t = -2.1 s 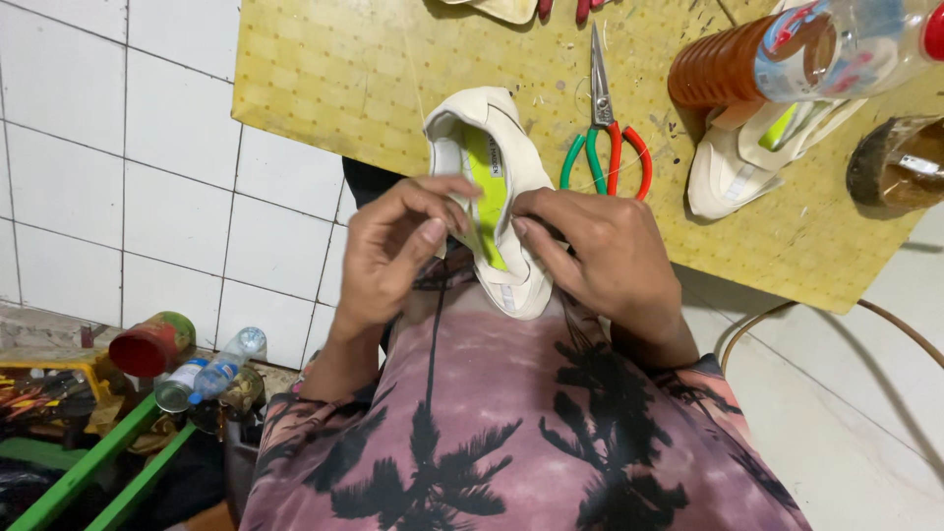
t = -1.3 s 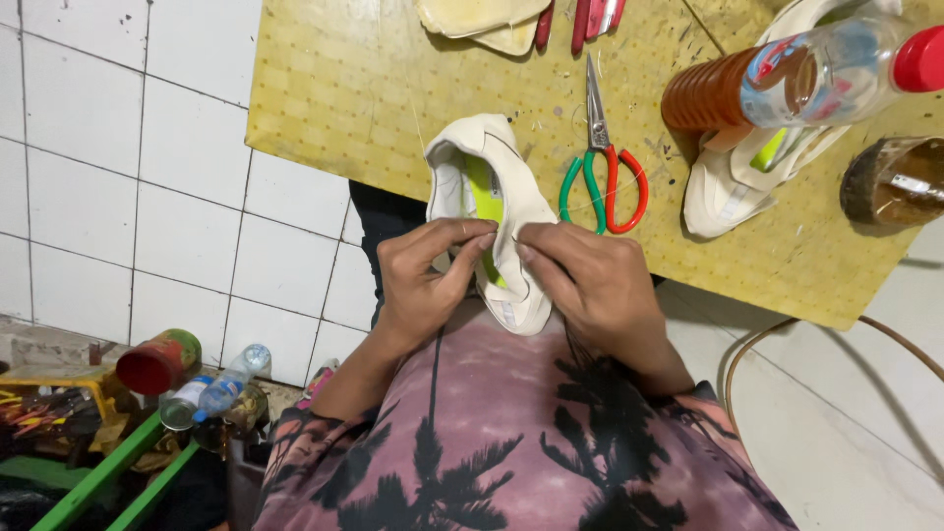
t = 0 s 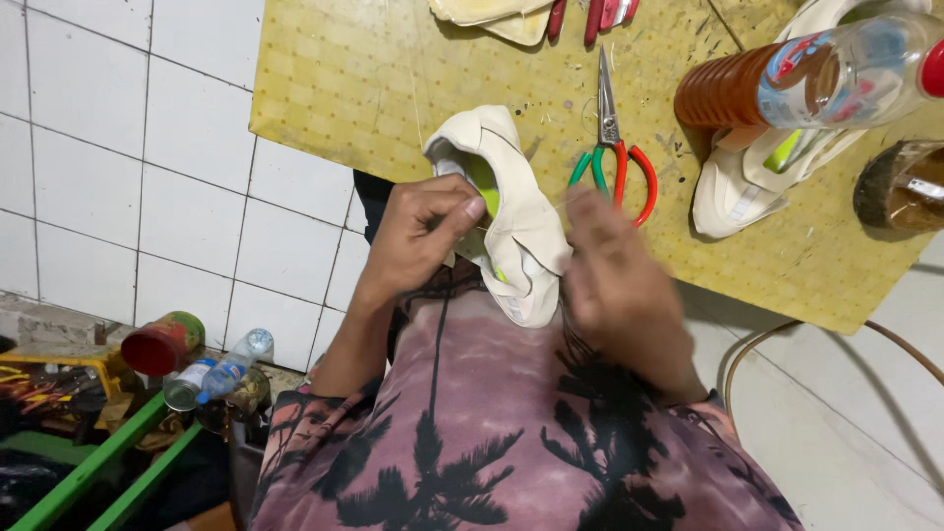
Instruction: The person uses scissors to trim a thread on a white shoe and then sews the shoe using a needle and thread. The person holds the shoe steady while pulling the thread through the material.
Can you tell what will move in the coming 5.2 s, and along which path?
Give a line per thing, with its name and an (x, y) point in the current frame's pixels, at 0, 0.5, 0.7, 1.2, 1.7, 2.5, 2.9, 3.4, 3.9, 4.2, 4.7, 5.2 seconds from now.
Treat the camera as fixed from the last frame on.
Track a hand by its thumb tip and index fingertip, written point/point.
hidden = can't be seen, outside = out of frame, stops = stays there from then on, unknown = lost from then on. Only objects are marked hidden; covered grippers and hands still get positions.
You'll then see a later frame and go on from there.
sewing needle with white thread: (484, 214) (485, 222) (490, 239) (493, 236) (495, 240) (475, 217) (452, 249) hidden hidden hidden hidden hidden
left hand: (483, 207)/(462, 252) (421, 199)/(430, 245) (476, 238)/(484, 221) (494, 236)/(495, 233) (496, 237)/(495, 236) (444, 202)/(461, 234) (445, 243)/(435, 241) (499, 237)/(490, 217) (490, 227)/(488, 222) (481, 232)/(482, 226) stops
right hand: (568, 254)/(567, 216) (515, 242)/(518, 234) (514, 244)/(512, 246) (508, 245)/(506, 246) (507, 251)/(507, 254) (524, 243)/(520, 233) (532, 240)/(535, 230) (574, 264)/(527, 240) (510, 247)/(493, 235) (506, 245)/(488, 233) (509, 244)/(488, 233) (514, 244)/(486, 236)

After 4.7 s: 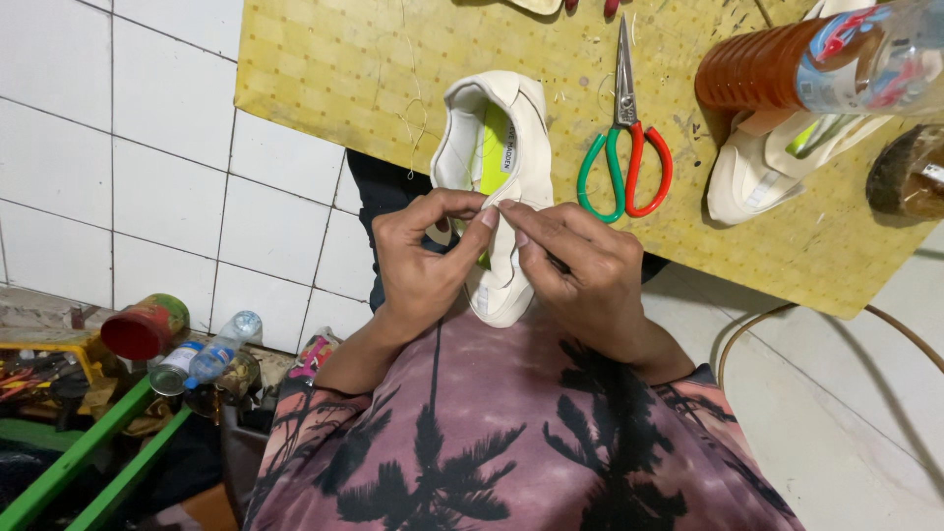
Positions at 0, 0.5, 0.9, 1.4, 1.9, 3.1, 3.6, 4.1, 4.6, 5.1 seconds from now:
left hand: (494, 218)/(492, 213) (493, 215)/(491, 215) (497, 217)/(497, 218) (499, 221)/(494, 215) (496, 217)/(490, 218) (487, 228)/(485, 236) (499, 232)/(492, 232) (482, 231)/(484, 236) (505, 210)/(510, 212) (500, 218)/(506, 217)
right hand: (524, 230)/(502, 218) (530, 231)/(500, 222) (530, 233)/(502, 229) (530, 233)/(512, 186) (527, 231)/(489, 192) (504, 233)/(498, 211) (511, 229)/(495, 213) (518, 234)/(516, 224) (524, 224)/(514, 221) (524, 227)/(515, 225)

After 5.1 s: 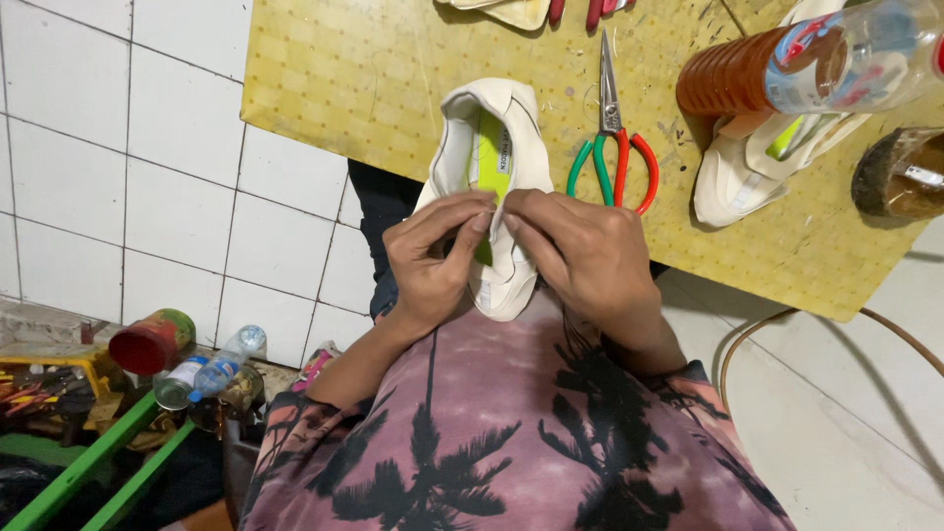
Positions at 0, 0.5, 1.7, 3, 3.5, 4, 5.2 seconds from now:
sewing needle with white thread: (499, 211) (488, 220) (475, 199) (493, 209) (491, 212) (484, 200) hidden
left hand: (491, 217)/(497, 217) (479, 220)/(485, 229) (471, 211)/(468, 221) (491, 214)/(495, 210) (489, 218)/(493, 217) (480, 208)/(481, 207) (419, 171)/(431, 151)
right hand: (514, 225)/(505, 224) (531, 237)/(530, 247) (672, 178)/(666, 168) (505, 226)/(505, 226) (503, 223)/(503, 229) (519, 216)/(522, 198) (538, 240)/(558, 184)

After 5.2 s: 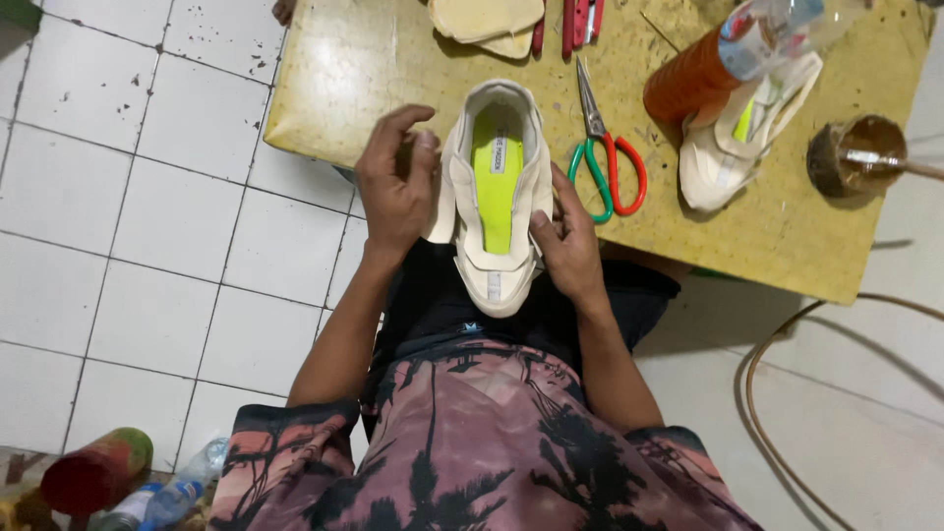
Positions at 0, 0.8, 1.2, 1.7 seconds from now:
white shoe with lime insole: (496, 199) (508, 192) (522, 205) (500, 211)
red and green handled scissors: (597, 134) (597, 134) (594, 111) (624, 179)
left hand: (424, 142)/(435, 123) (508, 193)/(502, 217) (458, 190)/(483, 185) (422, 216)/(450, 191)
right hand: (543, 219)/(553, 168) (542, 261)/(542, 221) (596, 186)/(602, 137) (615, 233)/(633, 195)

